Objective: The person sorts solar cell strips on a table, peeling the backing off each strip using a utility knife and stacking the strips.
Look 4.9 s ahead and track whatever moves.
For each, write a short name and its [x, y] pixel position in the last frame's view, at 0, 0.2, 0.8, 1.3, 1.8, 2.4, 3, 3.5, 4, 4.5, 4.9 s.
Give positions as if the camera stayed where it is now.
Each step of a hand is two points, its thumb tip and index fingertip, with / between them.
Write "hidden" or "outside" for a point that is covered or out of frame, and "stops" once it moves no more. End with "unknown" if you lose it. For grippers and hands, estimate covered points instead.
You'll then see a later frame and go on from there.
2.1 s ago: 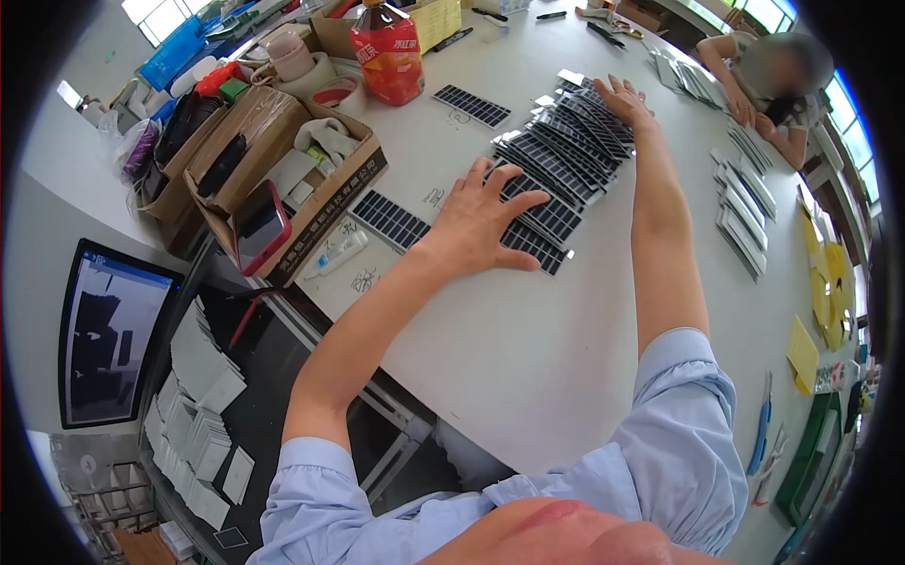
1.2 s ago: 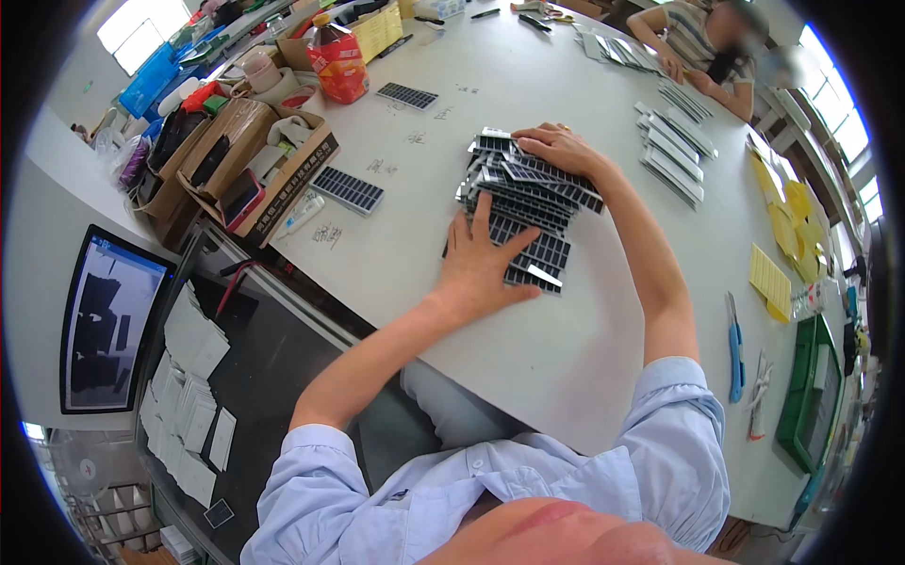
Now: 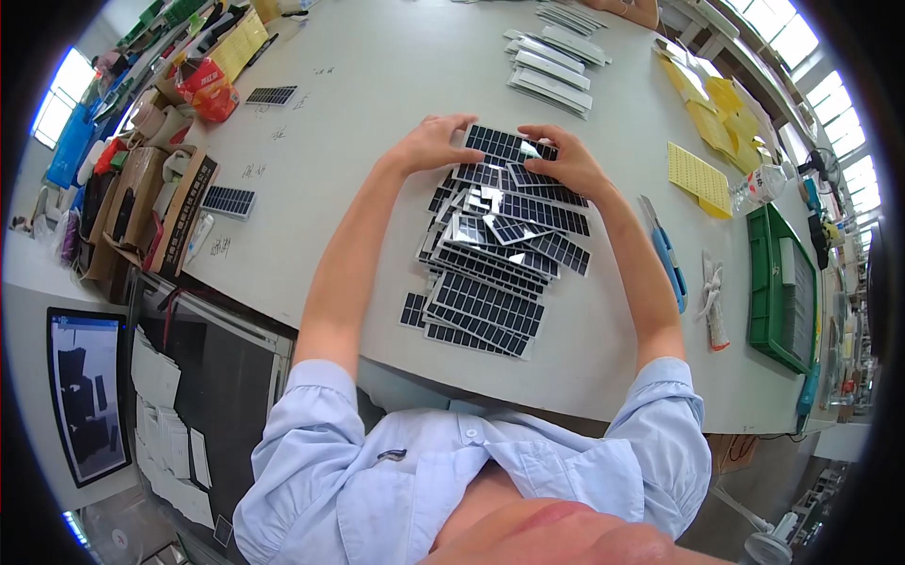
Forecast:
solar cell strip: [509, 145] [522, 128] [534, 110] [558, 99] [559, 86] [559, 86] [559, 86] hidden hidden hidden hidden
solar cell strip: [543, 175] [543, 175] [543, 175] [543, 175] [528, 147] [536, 150] [547, 120] [542, 104] [542, 104] [542, 104] hidden
solar cell strip: hidden hidden [562, 147] [562, 147] [562, 147] [562, 147] [556, 123] [532, 84] [530, 80] [534, 80] [537, 89]
left hand: [475, 150]/[468, 117] [481, 146]/[477, 121] [475, 134]/[475, 111] [489, 165]/[488, 130] [504, 160]/[489, 133] [499, 154]/[493, 131] [496, 151]/[498, 127] [513, 111]/[478, 91] [489, 87]/[479, 88] [477, 82]/[484, 86] [471, 76]/[472, 78]
right hand: [525, 165]/[517, 128] [545, 142]/[538, 127] [550, 142]/[550, 144] [584, 134]/[581, 116] [555, 169]/[567, 153] [554, 143]/[555, 151] [576, 130]/[579, 132] [545, 139]/[551, 134] [545, 139]/[552, 136] [545, 138]/[551, 135] [551, 135]/[557, 133]

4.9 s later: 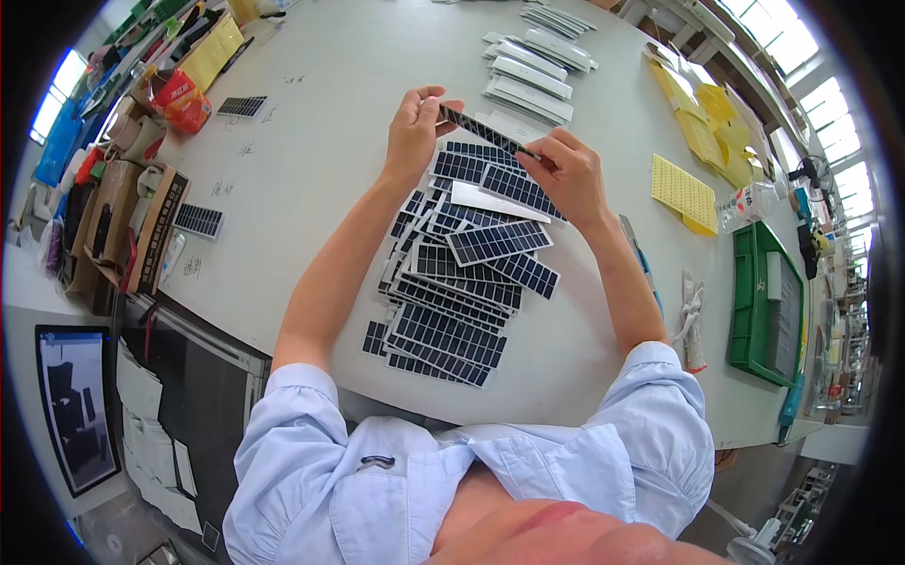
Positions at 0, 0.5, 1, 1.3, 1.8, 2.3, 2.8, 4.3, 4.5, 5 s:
solar cell strip: [486, 133] [513, 124] [497, 119] [500, 119] [495, 114] [497, 117] [500, 119] [518, 117] stops
left hand: [437, 93]/[440, 92] [469, 89]/[461, 80] [439, 84]/[462, 92] [450, 87]/[470, 97] [444, 84]/[470, 93] [454, 84]/[470, 96] [441, 80]/[473, 103] [460, 110]/[459, 92] [464, 109]/[457, 96] [469, 114]/[468, 99]
right hand: [521, 158]/[527, 156] [535, 153]/[543, 151] [535, 149]/[539, 145] [535, 146]/[539, 141] [532, 148]/[537, 143] [529, 147]/[533, 142] [528, 147]/[530, 143] [557, 135]/[546, 142] stops

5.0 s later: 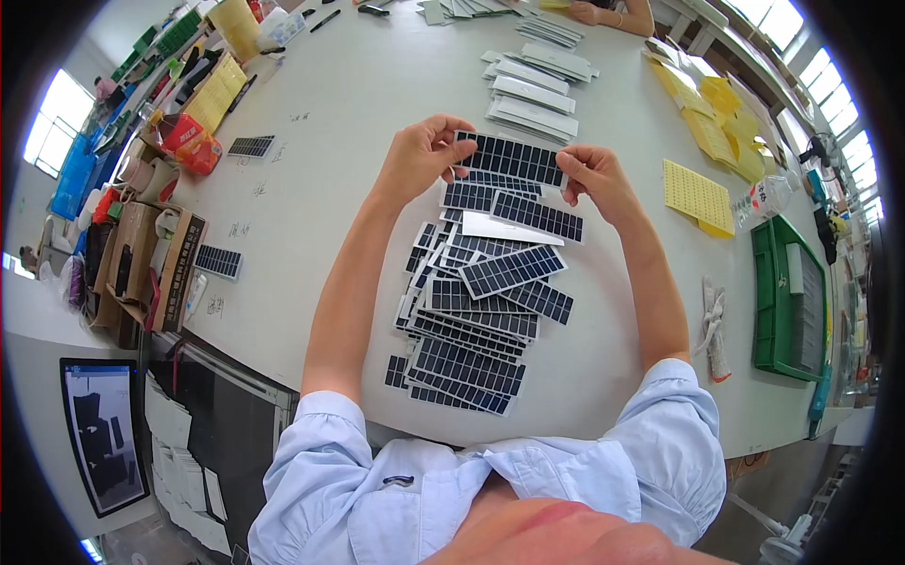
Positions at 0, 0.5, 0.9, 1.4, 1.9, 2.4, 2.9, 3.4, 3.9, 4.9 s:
solar cell strip: [537, 218] [537, 218] [537, 192] [526, 148] [526, 148] hidden hidden hidden hidden hidden
solar cell strip: hidden [477, 188] [471, 186] [494, 190] [503, 184] [529, 146] hidden hidden hidden hidden
solar cell strip: hidden hidden hidden hidden hidden [501, 189] [527, 133] [530, 141] hidden hidden
solar cell strip: hidden hidden hidden hidden hidden hidden [497, 190] [504, 176] [489, 156] [488, 159]
left hand: [470, 144]/[469, 128] [462, 204]/[459, 171] [461, 200]/[458, 173] [462, 199]/[459, 170] [462, 160]/[458, 161] [463, 195]/[459, 171] [456, 171]/[449, 163] [457, 163]/[456, 156] [491, 144]/[459, 123] [474, 129]/[460, 126]
right hand: [557, 153]/[551, 164] [559, 183]/[567, 181] [573, 184]/[575, 186] [532, 194]/[538, 175] [545, 172]/[543, 176] [543, 189]/[544, 185] [566, 149]/[563, 149] [539, 173]/[536, 171] [521, 183]/[524, 175] [520, 186]/[522, 178]

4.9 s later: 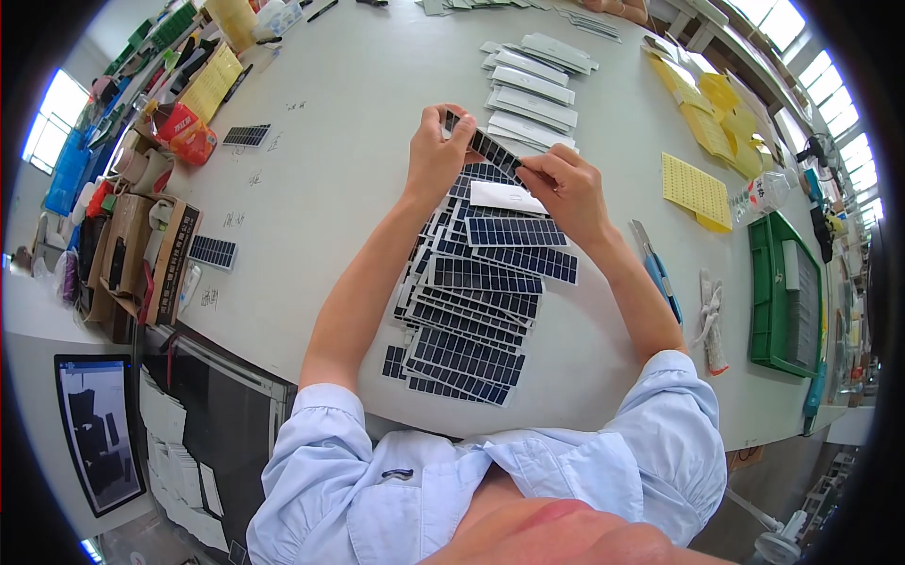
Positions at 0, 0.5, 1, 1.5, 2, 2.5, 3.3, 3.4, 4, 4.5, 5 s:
blue utility knife: [656, 270] [656, 270] [656, 270] [671, 275] [652, 260] [663, 237] [611, 161] [616, 170] [594, 180] [592, 179] [608, 155]
solar cell strip: [488, 147] [501, 147] [543, 164] [598, 212] [613, 221] [611, 212] [538, 136] [535, 130] [540, 134] [540, 134] hidden
solar cell strip: [508, 198] [508, 198] [508, 198] [508, 198] [508, 198] [508, 198] [508, 198] [540, 207] [541, 174] [527, 176] [549, 123]
left hand: [474, 117]/[460, 114] [442, 102]/[457, 121] [530, 180]/[531, 170] [587, 217]/[564, 220] [595, 229]/[578, 228] [596, 220]/[574, 224] [465, 178]/[455, 149] [463, 185]/[456, 150] [464, 192]/[459, 170] [474, 142]/[486, 142] [467, 166]/[458, 150]
right hand: [520, 174]/[523, 167] [542, 156]/[539, 151] [538, 155]/[558, 141] [645, 257]/[656, 256] [632, 233]/[629, 234] [646, 233]/[643, 231] [571, 137]/[576, 132] [568, 141]/[573, 139] [561, 180]/[562, 179] [554, 172]/[554, 171] [578, 135]/[582, 134]

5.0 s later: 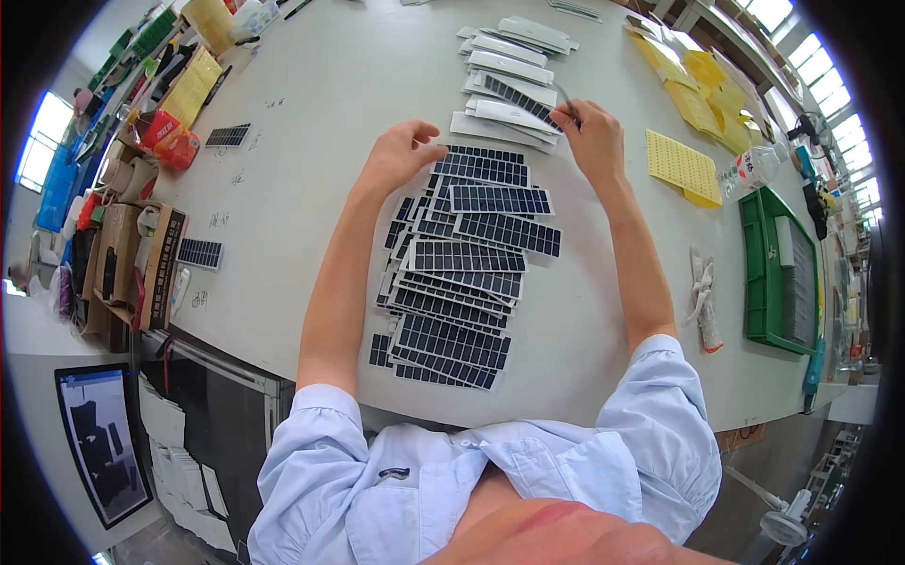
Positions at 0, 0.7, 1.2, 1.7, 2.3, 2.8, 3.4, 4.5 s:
blue utility knife: [584, 130] hidden hidden [582, 132] [555, 149] hidden hidden hidden
solar cell strip: [481, 169] [477, 167] [483, 174] [519, 101] [515, 114] hidden hidden hidden
solar cell strip: hidden hidden hidden [481, 162] [486, 152] [443, 133] [476, 172] [512, 97]
left hand: [444, 150]/[434, 135] [443, 180]/[440, 152] [455, 169]/[444, 157] [438, 158]/[435, 138] [446, 145]/[441, 137] [431, 91]/[453, 106] [481, 106]/[497, 131] [460, 183]/[449, 143]
right hand: [554, 113]/[559, 112] [507, 181]/[509, 155] [509, 192]/[514, 161] [549, 128]/[557, 122] [526, 153]/[529, 149] [491, 159]/[490, 150] [565, 103]/[568, 103] [544, 119]/[548, 113]

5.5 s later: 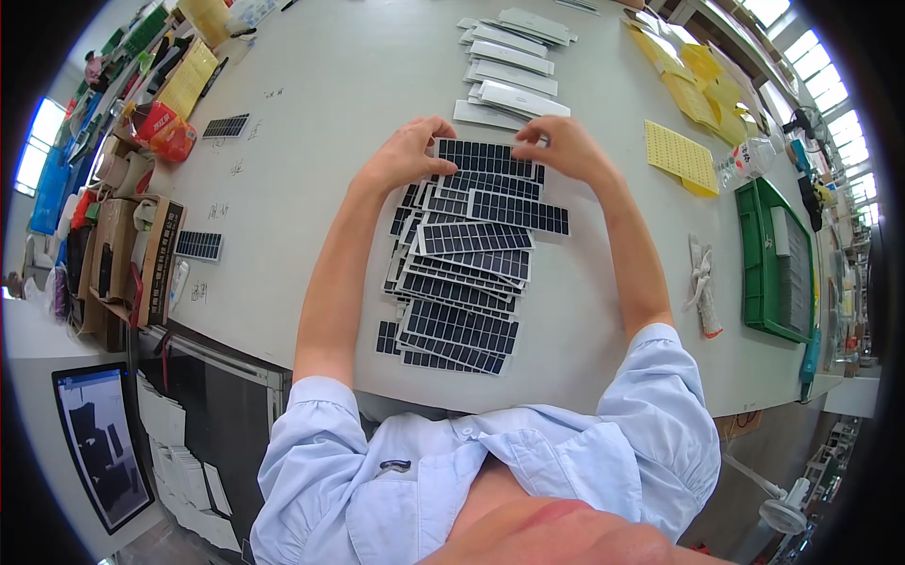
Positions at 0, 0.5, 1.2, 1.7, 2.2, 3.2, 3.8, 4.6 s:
blue utility knife: hidden [561, 150] hidden hidden [589, 128] hidden [590, 131] hidden
solar cell strip: [485, 158] [454, 126] [495, 179] [505, 195] [488, 166] [529, 101] hidden hidden
solar cell strip: hidden hidden hidden hidden hidden [487, 160] [515, 96] hidden
solar cell strip: hidden hidden hidden hidden hidden hidden [493, 158] [498, 115]
left hand: [450, 170]/[446, 141] [428, 81]/[437, 91] [507, 102]/[515, 119] [516, 117]/[524, 131] [490, 101]/[493, 111] [448, 165]/[443, 142] [459, 152]/[453, 131] [492, 96]/[506, 126]
right hand: [522, 143]/[527, 137] [505, 142]/[501, 148] [563, 100]/[566, 99] [553, 107]/[555, 106] [559, 87]/[542, 89] [518, 158]/[523, 145] [551, 105]/[556, 109] [551, 123]/[550, 120]

